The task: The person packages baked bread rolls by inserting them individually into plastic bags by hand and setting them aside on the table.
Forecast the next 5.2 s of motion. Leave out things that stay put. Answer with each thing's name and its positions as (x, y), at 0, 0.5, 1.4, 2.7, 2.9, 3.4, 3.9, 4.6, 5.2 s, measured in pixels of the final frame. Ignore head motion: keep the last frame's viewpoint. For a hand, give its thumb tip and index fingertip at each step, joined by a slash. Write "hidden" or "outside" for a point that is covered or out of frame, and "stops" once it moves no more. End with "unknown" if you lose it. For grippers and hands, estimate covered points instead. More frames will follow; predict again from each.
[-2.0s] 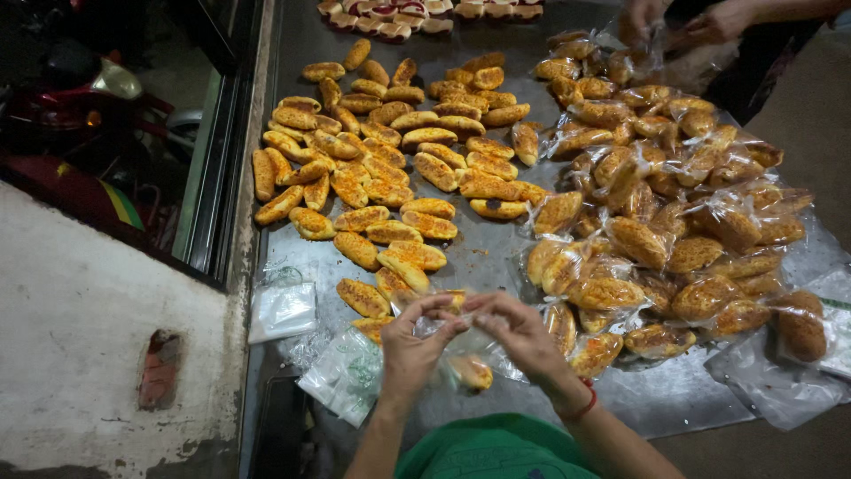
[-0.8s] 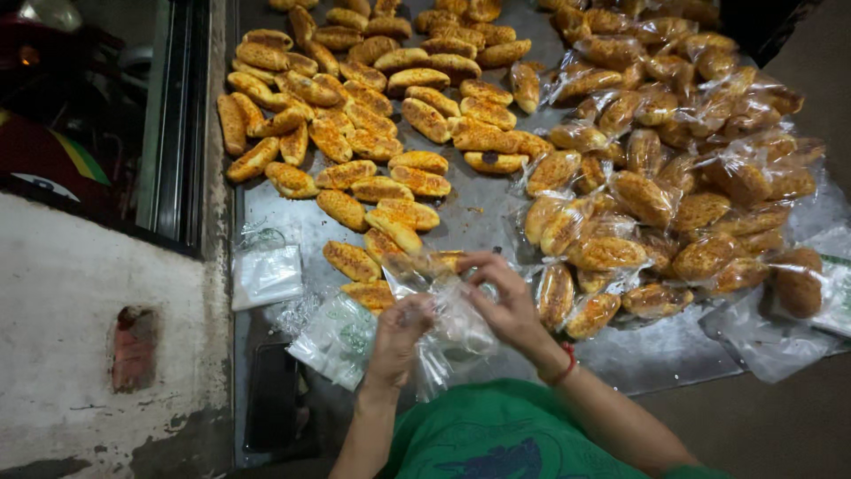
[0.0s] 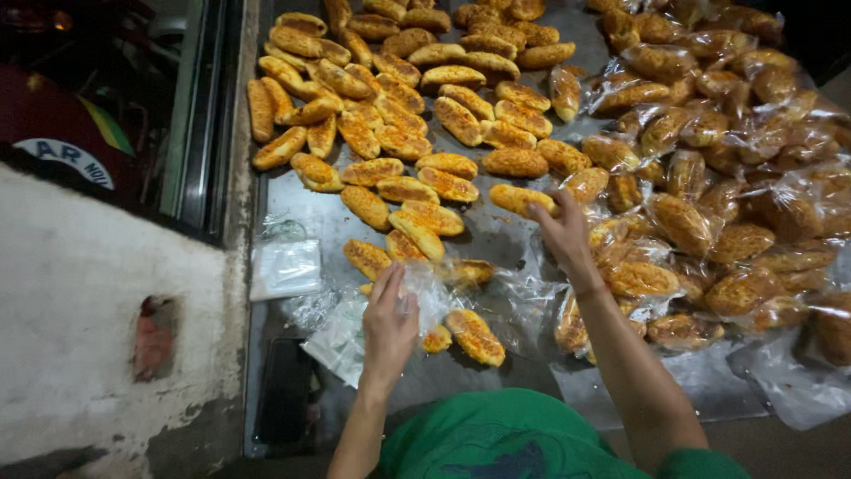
golden bread roll: (523, 201) (499, 278) (496, 295) (471, 250) (476, 328) (474, 309) (471, 292) (562, 238) (640, 191)
clear plastic bag: (425, 295) (463, 294) (479, 301) (465, 252) (462, 319) (469, 294) (465, 290) (552, 240) (640, 191)
clear plastic bag: hidden hidden hidden hidden hidden hidden hidden (495, 338) (460, 344)
left hand: (412, 299)/(401, 269) (463, 291)/(443, 242) (465, 319)/(470, 281) (461, 289)/(460, 293) (467, 319)/(471, 313) (474, 309)/(468, 301) (445, 289)/(443, 288) (470, 310)/(476, 296) (471, 320)/(470, 327)
right hand: (531, 205)/(539, 198) (511, 276)/(524, 252) (496, 295)/(511, 275) (484, 325)/(482, 317) (483, 322)/(476, 314) (483, 317)/(477, 306) (503, 309)/(506, 306) (521, 302)/(512, 293) (485, 331)/(494, 297)

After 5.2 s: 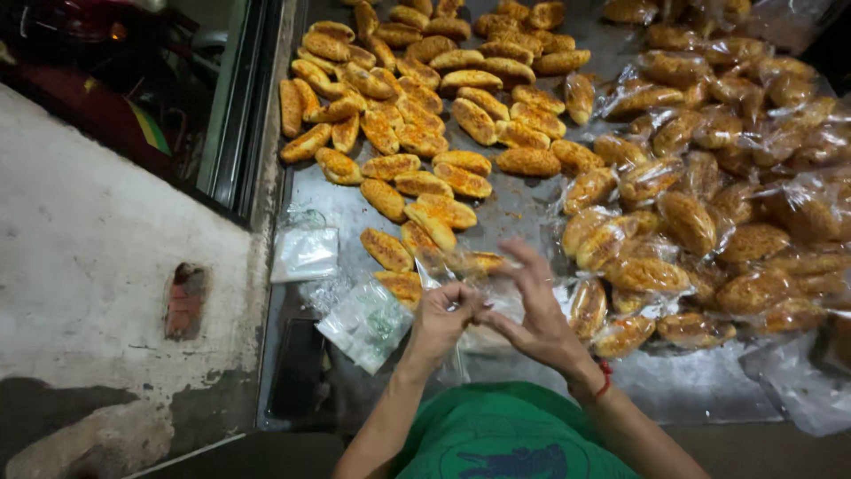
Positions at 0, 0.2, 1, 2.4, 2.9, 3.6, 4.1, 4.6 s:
golden bread roll: (528, 162) (528, 162) (531, 161) (489, 259) (513, 331) (485, 231) (497, 308) (512, 266)
clear plastic bag: (472, 319) (491, 317) (446, 268) (494, 277) (511, 314) (483, 241) (497, 302) (495, 301)
left hand: (484, 296)/(483, 304) (478, 296)/(481, 297) (423, 248)/(429, 239) (486, 284)/(492, 230) (485, 286)/(481, 261) (472, 259)/(470, 261) (498, 288)/(501, 276) (498, 278)/(496, 275)
right hand: (497, 304)/(507, 271) (505, 293)/(509, 287) (537, 186)/(542, 143) (496, 284)/(482, 248) (525, 300)/(521, 296) (504, 287)/(503, 278) (510, 273)/(504, 276) (510, 280)/(510, 268)

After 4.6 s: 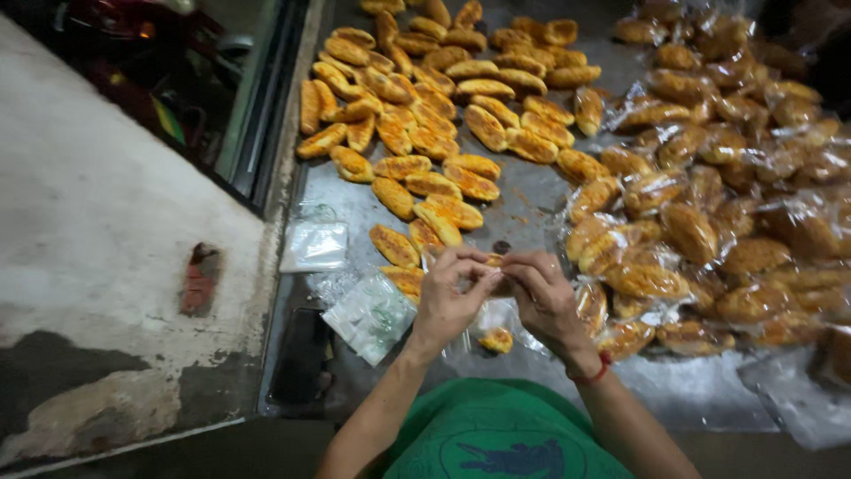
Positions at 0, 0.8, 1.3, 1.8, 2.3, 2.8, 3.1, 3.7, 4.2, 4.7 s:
golden bread roll: (511, 271) (538, 211) stops
golden bread roll: (582, 166) (582, 166) (582, 166) (570, 154) (509, 234) (491, 248) (508, 237) (498, 320) (483, 266) (507, 312)
clear plastic bag: (492, 303) (538, 211) stops
clear plastic bag: hidden (499, 295) (485, 298) (453, 271) (500, 274) (497, 277) (498, 279) (500, 305) (487, 265) (506, 306)
left hand: (495, 277)/(494, 274) (480, 261)/(481, 251) (453, 251)/(449, 237) (440, 251)/(437, 232) (490, 269)/(485, 216) (481, 274)/(480, 218) (484, 275)/(483, 222) (479, 266)/(480, 259) (474, 245)/(470, 244) (503, 285)/(498, 283)
right hand: (507, 280)/(507, 268) (529, 253)/(523, 252) (503, 246)/(506, 243) (554, 165)/(559, 142) (528, 240)/(530, 212) (508, 259)/(502, 234) (531, 242)/(533, 217) (519, 263)/(521, 264) (525, 248)/(518, 249) (505, 271)/(499, 263)

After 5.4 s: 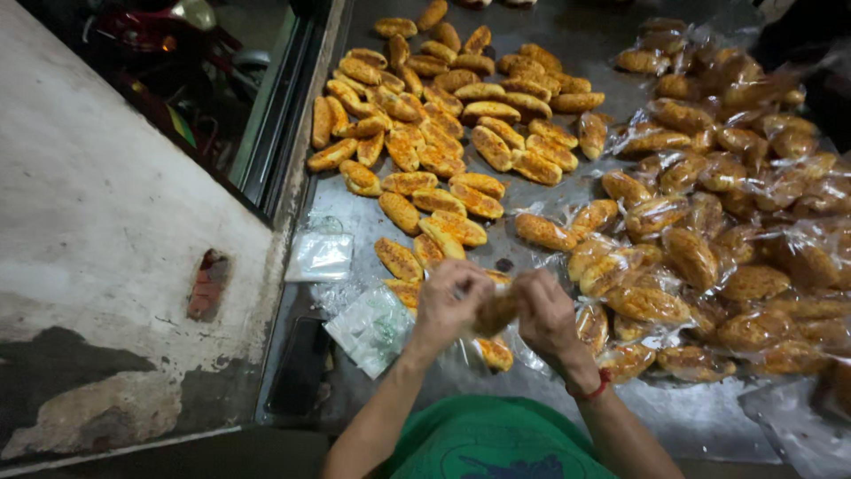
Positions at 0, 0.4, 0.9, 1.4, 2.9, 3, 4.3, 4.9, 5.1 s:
golden bread roll: (497, 311) (608, 214) (576, 193) stops
golden bread roll: (459, 228) (459, 228) (459, 228) (459, 228) (475, 277) (467, 285) (490, 256) (486, 300) (485, 313)
clear plastic bag: (495, 311) (608, 214) (576, 193) stops
clear plastic bag: hidden (477, 308) (496, 307) (471, 308) (464, 313) (464, 309) (481, 266) (477, 293) (481, 307)
left hand: (486, 281)/(485, 279) (481, 270)/(475, 244) (477, 270)/(479, 276) (441, 286)/(441, 281) (468, 303)/(469, 251) (462, 297)/(467, 249) (472, 271)/(472, 284) (487, 292)/(484, 283) (488, 294)/(489, 291)
right hand: (518, 293)/(515, 288) (591, 255)/(590, 247) (522, 266)/(524, 265) (472, 266)/(471, 264) (473, 296)/(476, 270) (482, 304)/(470, 282) (483, 303)/(475, 295) (495, 302)/(488, 283) (495, 305)/(492, 281)

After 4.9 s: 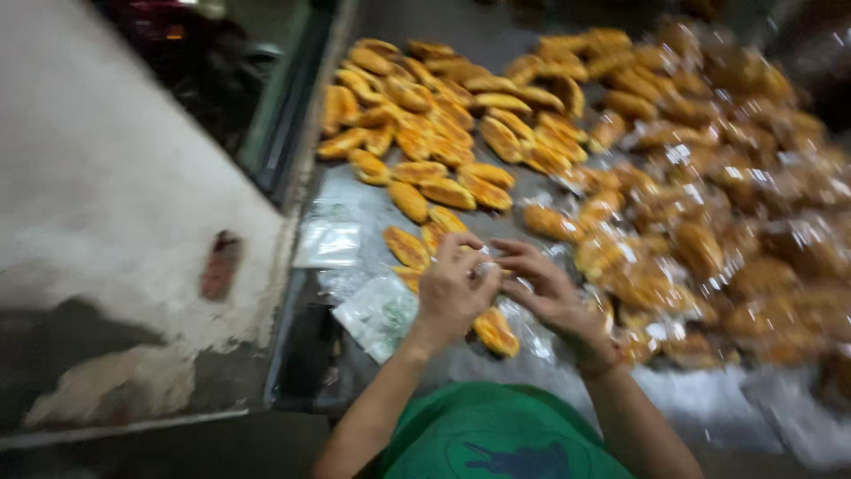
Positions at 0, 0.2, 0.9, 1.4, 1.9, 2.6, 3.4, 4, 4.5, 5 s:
golden bread roll: (500, 279) (500, 291) (593, 253) (548, 268) stops
golden bread roll: hidden hidden hidden (497, 266) (511, 261) (527, 255) (525, 236) (456, 241) (510, 299) (473, 230)
clear plastic bag: (489, 273) (498, 284) (593, 252) (548, 268) stops
clear plastic bag: hidden hidden (512, 315) (501, 300) (479, 300) (544, 216) (536, 222) (470, 240) (497, 274) (479, 239)
left hand: (497, 273)/(495, 264) (499, 275)/(499, 272) (510, 271)/(508, 252) (466, 281)/(469, 280) (460, 279)/(462, 280) (422, 274)/(422, 253) (515, 256)/(512, 210) (455, 220)/(461, 175) (472, 230)/(472, 226) (469, 237)/(466, 229)
right hand: (504, 283)/(497, 266) (504, 287)/(501, 263) (529, 283)/(533, 252) (554, 261)/(550, 261) (495, 265)/(495, 265) (545, 233)/(560, 215) (514, 240)/(541, 227) (526, 275)/(542, 234) (506, 251)/(501, 252) (527, 247)/(524, 244)

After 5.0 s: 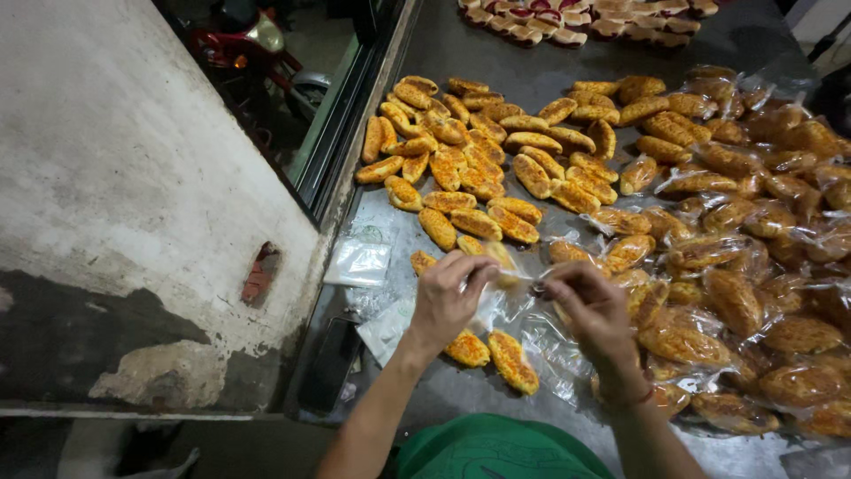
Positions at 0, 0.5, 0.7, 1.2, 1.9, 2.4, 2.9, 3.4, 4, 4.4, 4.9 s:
golden bread roll: (500, 263) (523, 337) (532, 347) (536, 319) (706, 226) (700, 256) stops
golden bread roll: (512, 362) (512, 362) (512, 362) (512, 362) (512, 362) (512, 362) (512, 362) (513, 372) (514, 384) (513, 396) (515, 361)
clear plastic bag: (505, 273) (523, 333) (532, 340) (532, 314) (706, 226) (700, 256) stops
left hand: (495, 271)/(494, 262) (522, 320)/(525, 324) (524, 311)/(531, 299) (525, 306)/(523, 302) (529, 307)/(532, 278) (497, 300)/(494, 297) (503, 332)/(505, 319) (400, 328)/(414, 313) (446, 303)/(443, 300) (445, 316)/(439, 289) (449, 329)/(448, 303)
right hand: (553, 286)/(550, 282) (532, 312)/(531, 302) (545, 302)/(535, 296) (533, 309)/(536, 289) (542, 308)/(534, 293) (535, 307)/(551, 291) (518, 315)/(521, 313) (504, 372)/(493, 334) (549, 329)/(550, 313) (512, 409)/(511, 376) (544, 363)/(530, 348)

